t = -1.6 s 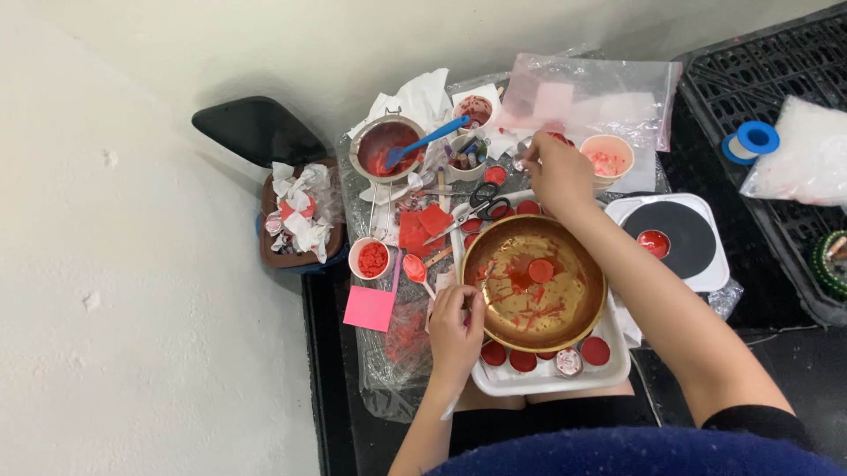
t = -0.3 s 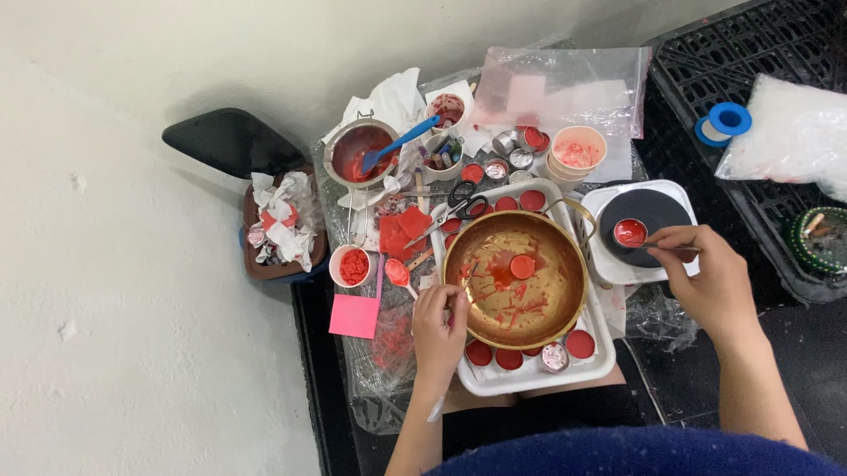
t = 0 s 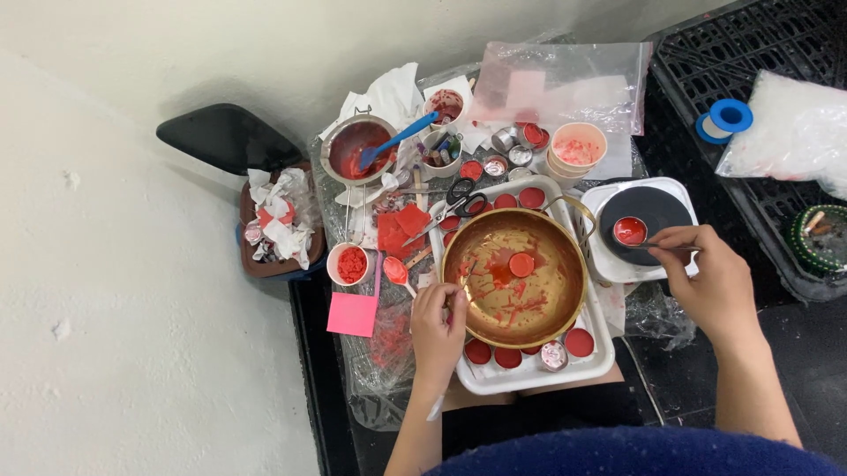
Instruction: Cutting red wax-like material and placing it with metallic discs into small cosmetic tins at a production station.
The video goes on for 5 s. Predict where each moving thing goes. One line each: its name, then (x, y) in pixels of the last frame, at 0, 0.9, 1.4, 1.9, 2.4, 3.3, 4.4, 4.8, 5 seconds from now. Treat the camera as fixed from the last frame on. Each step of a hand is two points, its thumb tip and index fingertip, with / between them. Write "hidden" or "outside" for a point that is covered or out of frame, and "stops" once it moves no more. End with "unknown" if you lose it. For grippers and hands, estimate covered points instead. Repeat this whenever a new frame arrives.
small metal tin with softened red wax: (630, 231) (635, 235) (525, 264) (528, 258) (531, 266) (539, 255) (508, 165) (491, 169) (491, 169)
red wax disc: (630, 231) (635, 235) hidden hidden hidden (496, 257) stops
metal tweezers: (667, 246) (669, 257) (568, 267) (563, 264) (564, 270) (568, 261) hidden hidden hidden
left hand: (462, 293)/(458, 292) (461, 293)/(457, 291) (463, 294)/(458, 294) (461, 294)/(457, 292) (462, 294)/(456, 294) (462, 298)/(458, 297) (448, 281)/(450, 286) (481, 187)/(477, 176) (480, 181)/(478, 173)
right hand: (653, 250)/(671, 241) (661, 256)/(679, 255) (571, 266)/(570, 266) (575, 262)/(571, 262) (576, 267)/(563, 277) (583, 259)/(569, 266) (525, 174)/(537, 166) (520, 165)/(527, 152) (532, 179)/(542, 169)

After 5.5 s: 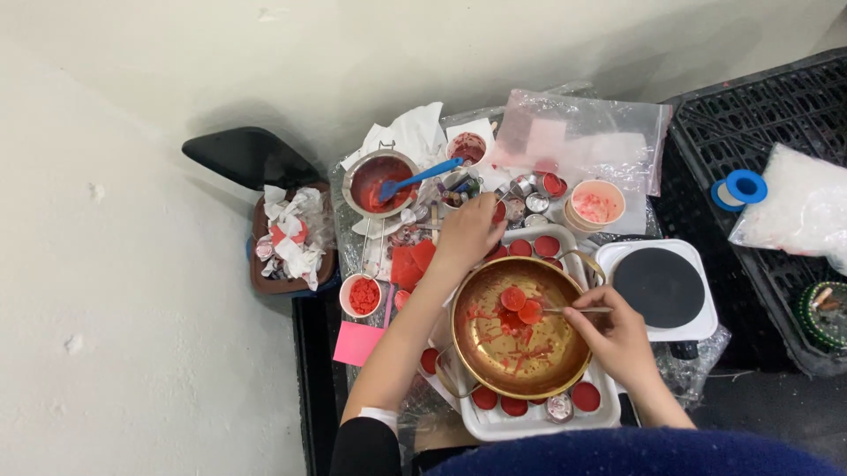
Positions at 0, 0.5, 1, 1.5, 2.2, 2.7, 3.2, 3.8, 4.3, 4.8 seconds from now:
small metal tin of red wax: (498, 212) (492, 320) (499, 342) (493, 345) (492, 325) (485, 323) (485, 325) (483, 320) (490, 326) (484, 321)
metal tweezers: (577, 309) (561, 302) (544, 294) hidden hidden (524, 325) (523, 327) (517, 326) (523, 334) (517, 329)
left hand: (503, 222)/(490, 207) (502, 331)/(489, 296) (509, 354)/(492, 316) (503, 351)/(488, 322) (505, 336)/(480, 310) (499, 332)/(476, 297) (499, 336)/(484, 295) (492, 331)/(479, 296) (498, 337)/(487, 304) (501, 332)/(479, 296)
right hand: (569, 313)/(576, 307) (523, 315)/(543, 320) (507, 316)/(536, 312) (531, 303)/(550, 304) (544, 295)/(562, 302) (520, 334)/(545, 342) (523, 331)/(548, 341) (524, 333)/(548, 344) (517, 340)/(543, 349) (525, 332)/(546, 344)

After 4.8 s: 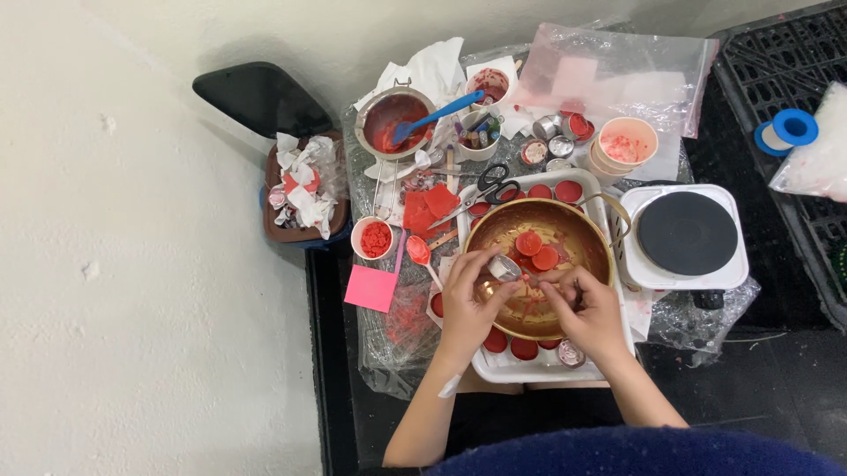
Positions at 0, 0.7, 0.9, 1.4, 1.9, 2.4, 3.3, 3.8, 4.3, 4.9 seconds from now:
small metal tin of red wax: (504, 268) (508, 267) (513, 269) (496, 267) (508, 281) (512, 280) (507, 272) (508, 272) (519, 273) (528, 288)
metal tweezers: (538, 285) (531, 279) (539, 282) (571, 277) (566, 276) (567, 278) (553, 291) (552, 293) (569, 273) (571, 275)
left hand: (521, 284)/(499, 248) (503, 276)/(496, 248) (512, 284)/(508, 247) (506, 283)/(490, 252) (525, 296)/(503, 269) (528, 294)/(502, 267) (515, 285)/(500, 260) (516, 285)/(499, 261) (527, 293)/(510, 263) (510, 284)/(522, 277)
right hand: (546, 287)/(568, 300) (543, 288)/(566, 300) (544, 287)/(567, 298) (551, 278)/(574, 292) (544, 278)/(573, 287) (548, 270)/(568, 283) (538, 290)/(537, 275) (533, 291)/(534, 277) (534, 285)/(560, 285) (533, 308)/(550, 283)

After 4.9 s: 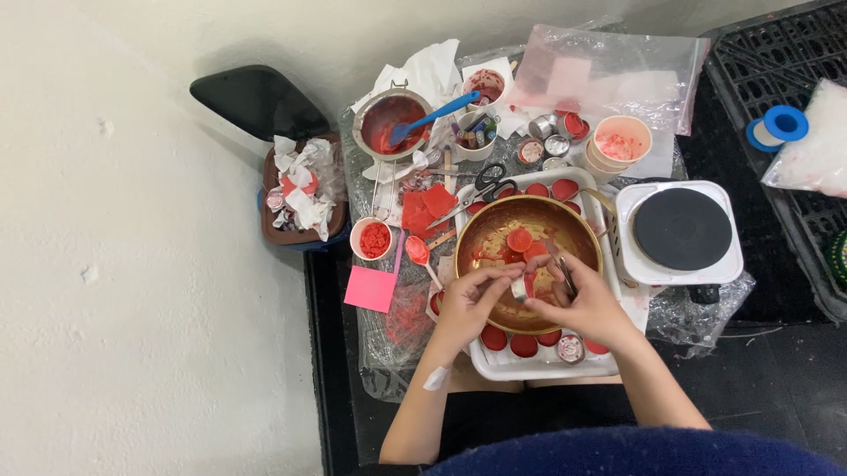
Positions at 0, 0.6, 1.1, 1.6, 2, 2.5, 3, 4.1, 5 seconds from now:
small metal tin of red wax: (523, 286) (701, 233) stops
small metal tin of red wax: (573, 124) (573, 124) (573, 124) hidden hidden hidden (558, 125) (513, 255) (394, 269)
metal tweezers: (565, 272) hidden hidden (549, 116) (559, 110) (554, 115) (560, 102) (554, 242) hidden
left hand: (505, 283)/(517, 276) (479, 275)/(473, 262) (476, 268)/(463, 242) (467, 266)/(462, 243) (469, 267)/(462, 243) (474, 268)/(462, 241) (474, 265)/(459, 236) (439, 292)/(418, 272) (405, 271)/(393, 259)
right hand: (529, 306)/(544, 280) (692, 248)/(726, 235) (566, 207)/(585, 205) (566, 133)/(564, 134) (575, 130)/(576, 126) (571, 136)/(570, 125) (546, 153)/(573, 124) (516, 277)/(520, 239) (410, 201)/(415, 212)

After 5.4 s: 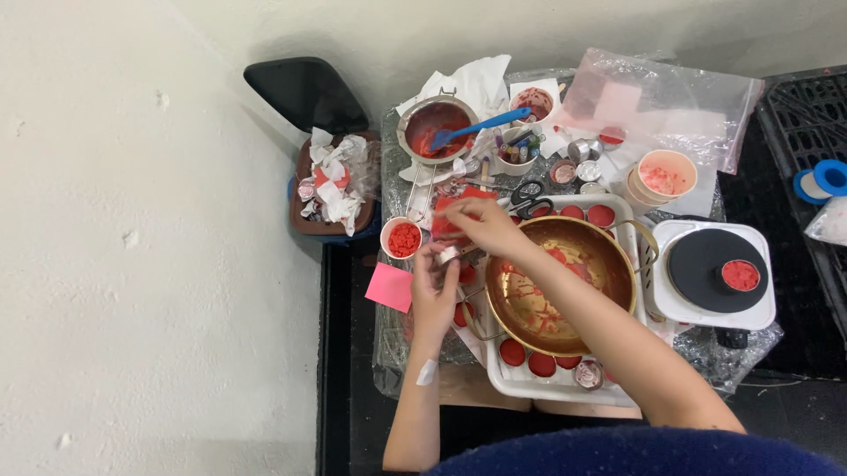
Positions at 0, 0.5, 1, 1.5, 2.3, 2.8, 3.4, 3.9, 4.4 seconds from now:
small metal tin of red wax: (446, 255) (501, 260) (516, 260) stops
left hand: (456, 263)/(444, 248) (512, 269)/(507, 247) (524, 272)/(516, 238) (524, 275)/(518, 244) (522, 282)/(516, 251) (512, 274)/(509, 245) (513, 272)/(507, 244) (521, 276)/(518, 247) (525, 278)/(516, 243)
right hand: (449, 213)/(437, 218) (551, 248)/(545, 238) (538, 274)/(537, 264) (536, 275)/(535, 269) (534, 274)/(533, 268) (541, 266)/(535, 253) (535, 272)/(535, 252) (544, 264)/(541, 255) (538, 271)/(535, 259)

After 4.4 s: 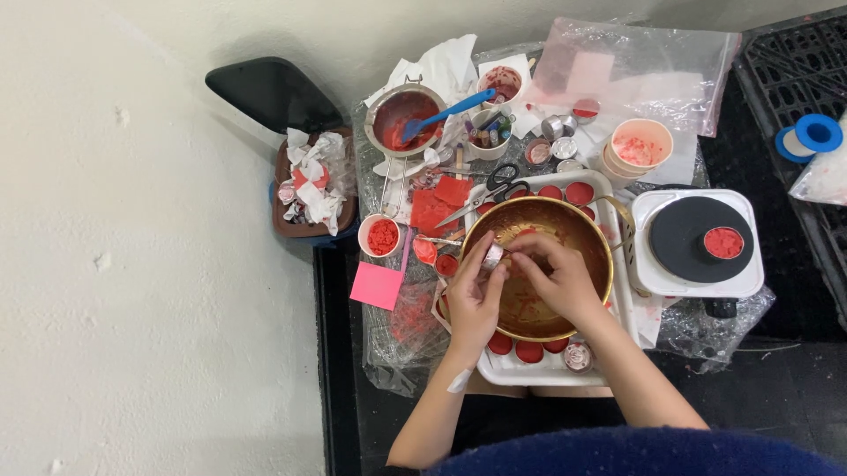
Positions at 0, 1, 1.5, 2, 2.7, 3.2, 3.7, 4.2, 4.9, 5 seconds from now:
left hand: (503, 268)/(491, 233) (505, 268)/(494, 239) (509, 270)/(499, 242) (507, 270)/(496, 242) (506, 269)/(494, 243) (502, 267)/(494, 239) (507, 270)/(505, 244) (507, 272)/(501, 252) stops
right hand: (517, 259)/(514, 246) (520, 265)/(516, 256) (522, 260)/(519, 253) (517, 263)/(511, 254) (516, 266)/(511, 258) (520, 261)/(517, 248) (515, 265)/(516, 249) (529, 246)/(523, 237) (519, 263)/(518, 253) (520, 263)/(517, 253)

